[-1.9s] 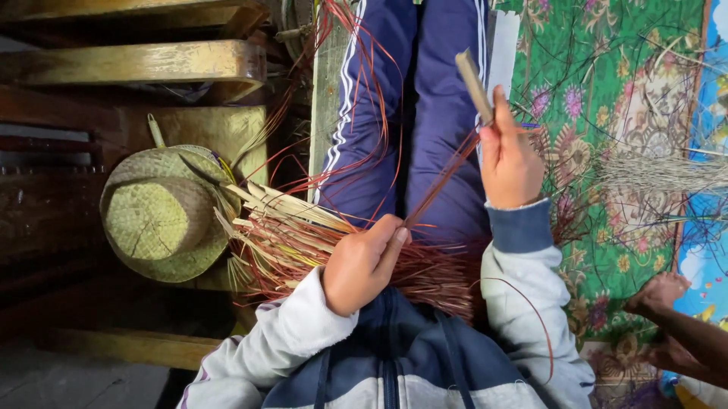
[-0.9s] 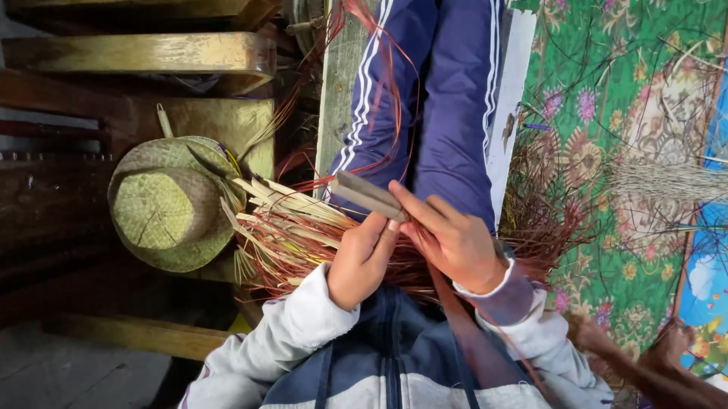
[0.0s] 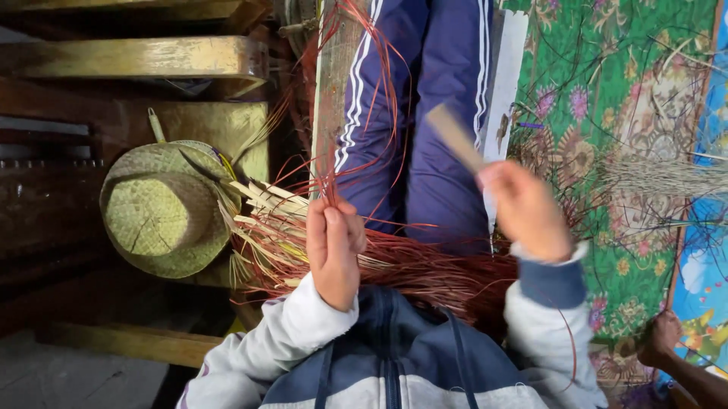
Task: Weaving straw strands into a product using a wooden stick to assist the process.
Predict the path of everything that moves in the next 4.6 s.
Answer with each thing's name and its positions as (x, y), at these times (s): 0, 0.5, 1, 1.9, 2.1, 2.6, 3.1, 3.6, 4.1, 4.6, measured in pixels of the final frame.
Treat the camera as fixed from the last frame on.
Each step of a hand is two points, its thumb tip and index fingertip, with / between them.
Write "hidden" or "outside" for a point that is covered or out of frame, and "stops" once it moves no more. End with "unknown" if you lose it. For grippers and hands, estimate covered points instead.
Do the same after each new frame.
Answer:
flat wooden stick: (468, 153) (421, 193) (647, 229) (397, 189) (447, 143) (631, 121) (413, 240) (453, 136) (452, 170) (420, 190)
small bunch of red-dyed straw strands: (330, 187) (387, 204) (303, 134) (438, 210) (433, 201) (420, 217) (434, 220) (429, 225) (395, 181) (414, 218)
left hand: (327, 212)/(348, 211) (373, 206)/(378, 204) (291, 167)/(304, 178) (404, 210)/(415, 199) (419, 231)/(429, 224) (393, 243)/(399, 251) (414, 232)/(423, 232) (416, 250)/(424, 251) (386, 221)/(405, 225) (405, 219)/(397, 225)
right hand: (490, 173)/(481, 174) (450, 215)/(429, 249) (723, 229)/(641, 231) (406, 215)/(406, 184) (460, 178)/(467, 142) (614, 147)/(646, 136) (429, 260)/(412, 200) (462, 169)/(459, 158) (465, 198)/(464, 177) (437, 225)/(430, 213)

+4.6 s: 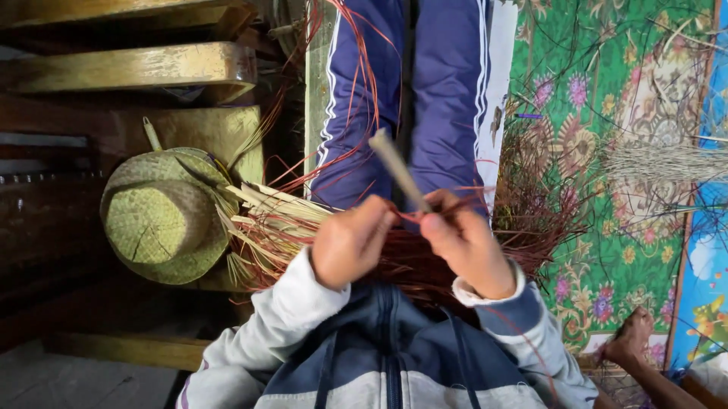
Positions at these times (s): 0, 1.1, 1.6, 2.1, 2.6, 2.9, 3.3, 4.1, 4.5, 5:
flat wooden stick: (409, 187) (395, 198) (470, 111) (511, 142) (388, 177) (465, 110) (505, 202) (626, 215) (656, 237) (461, 238)
small bunch of red-dyed straw strands: (404, 216) (416, 185) (427, 194) (386, 174) (415, 204) (421, 198) (237, 141) (295, 187) (239, 230) (418, 247)
left hand: (394, 218)/(387, 224) (385, 206)/(390, 185) (397, 229)/(397, 225) (367, 200)/(372, 200) (386, 211)/(392, 213) (391, 229)/(393, 227) (234, 215)/(259, 203) (133, 200)/(120, 178) (182, 243)/(210, 211) (390, 244)/(388, 237)
right hand: (427, 222)/(421, 210) (407, 222)/(403, 186) (479, 149)/(487, 116) (512, 153)/(492, 164) (409, 209)/(406, 175) (477, 149)/(486, 117) (497, 233)/(440, 221) (643, 196)/(643, 192) (711, 219)/(692, 195) (434, 260)/(435, 248)

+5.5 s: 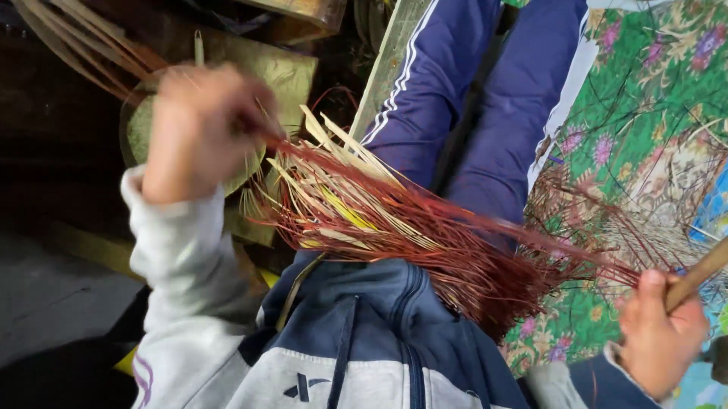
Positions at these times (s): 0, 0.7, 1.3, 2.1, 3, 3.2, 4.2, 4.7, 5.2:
flat wooden stick: (688, 284) (718, 301) (387, 178) (392, 170) (436, 158) (478, 200) (549, 183) (524, 174) (524, 170)
small bunch of red-dyed straw strands: hidden hidden hidden (360, 171) (405, 166) (430, 151) (448, 112) (400, 99) (427, 89)
left hand: (284, 128)/(273, 116) (432, 257)/(436, 204) (414, 267)/(415, 234) (373, 214)/(360, 182) (378, 146)/(382, 135) (398, 160)/(395, 159) (336, 80)/(335, 117) (463, 153)/(435, 164) (373, 67)/(367, 82)
right hand: (652, 272)/(646, 287) (696, 292)/(711, 266) (389, 196)/(399, 193) (386, 195)/(401, 187) (429, 178)/(437, 175) (439, 215)/(428, 214) (538, 164)/(526, 170) (521, 156)/(511, 159) (520, 150)/(508, 153)

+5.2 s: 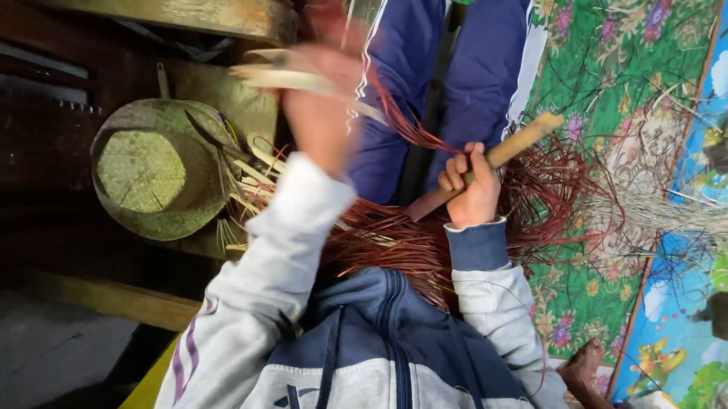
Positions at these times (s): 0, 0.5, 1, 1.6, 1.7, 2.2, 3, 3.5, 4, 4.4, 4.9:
flat wooden stick: (487, 162) (495, 172) (490, 162) (502, 173) (505, 170) (522, 191) (519, 139) (528, 113) (499, 122) (512, 124) (478, 109)
small bunch of red-dyed straw strands: (381, 97) (430, 64) (440, 44) (303, 57) (158, 50) (528, 23) (516, 110) (512, 97) (487, 105) (493, 105) (471, 96)
large bundle of red and cream straw: (387, 239) (387, 239) (387, 239) (387, 239) (387, 239) (387, 239) (387, 239) (355, 255) (371, 250) stops
left hand: (326, 83)/(323, 98) (414, 118)/(412, 122) (434, 111)/(419, 108) (294, 65)/(305, 79) (175, 43)/(203, 43) (529, 88)/(547, 20) (463, 144)/(468, 127) (433, 290)/(444, 281) (408, 150)/(408, 132) (428, 146)/(429, 140) (434, 157)/(436, 159)
right hand: (480, 144)/(469, 149) (502, 147)/(494, 151) (481, 146)/(472, 152) (509, 147)/(504, 153) (510, 146)/(506, 150) (511, 171)/(492, 180) (494, 128)/(479, 122) (514, 91)/(498, 94) (478, 105)/(472, 119) (491, 105)/(484, 111) (442, 113)/(450, 123)

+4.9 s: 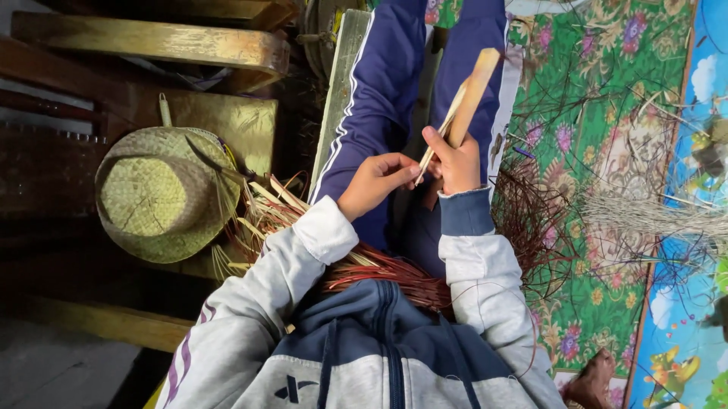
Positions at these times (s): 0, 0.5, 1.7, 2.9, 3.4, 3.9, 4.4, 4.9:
flat wooden stick: (461, 123) (445, 125) (437, 122) (439, 140) (443, 124) (436, 136) (444, 130) (432, 129)
small bunch of red-dyed straw strands: (453, 111) (435, 103) (434, 61) (400, 66) (425, 65) (391, 73) (400, 71) (400, 78)
left hand: (420, 169)/(423, 171) (417, 162)/(420, 168) (419, 112)/(425, 123) (420, 120)/(419, 126) (418, 121)/(414, 131) (413, 124)/(418, 122) (417, 123)/(411, 132) (408, 115)/(406, 131)
right hand: (427, 128)/(435, 137) (414, 134)/(422, 140) (407, 136)/(418, 133) (425, 133)/(419, 142) (416, 135)/(422, 135) (418, 132)/(414, 141) (411, 143)/(420, 141) (409, 142)/(409, 143)

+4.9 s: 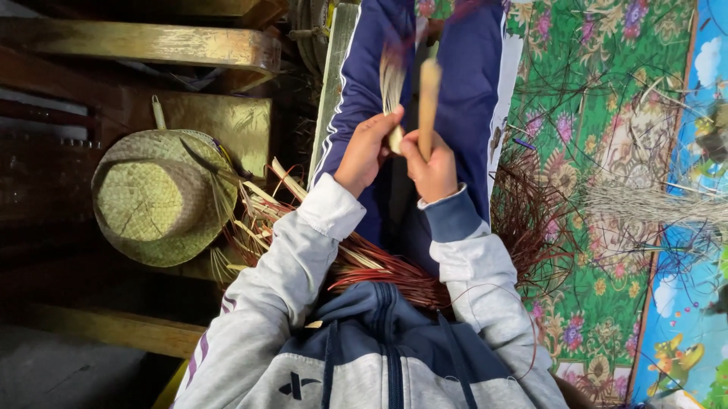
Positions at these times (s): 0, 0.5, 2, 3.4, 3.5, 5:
flat wooden stick: (427, 125) (440, 120) (408, 135) (420, 212) (422, 215) (439, 202)
small bunch of red-dyed straw strands: (392, 74) (406, 63) (470, 115) (486, 180) (484, 179) (477, 175)
left hand: (402, 112)/(401, 128) (399, 112)/(405, 108) (406, 161)/(401, 167) (419, 203)/(405, 218) (418, 203)/(403, 218) (404, 185)/(388, 194)
right hand: (404, 140)/(404, 140) (416, 126)/(423, 126) (416, 154)/(405, 177) (431, 198)/(419, 231) (433, 199)/(421, 233) (456, 172)/(443, 213)

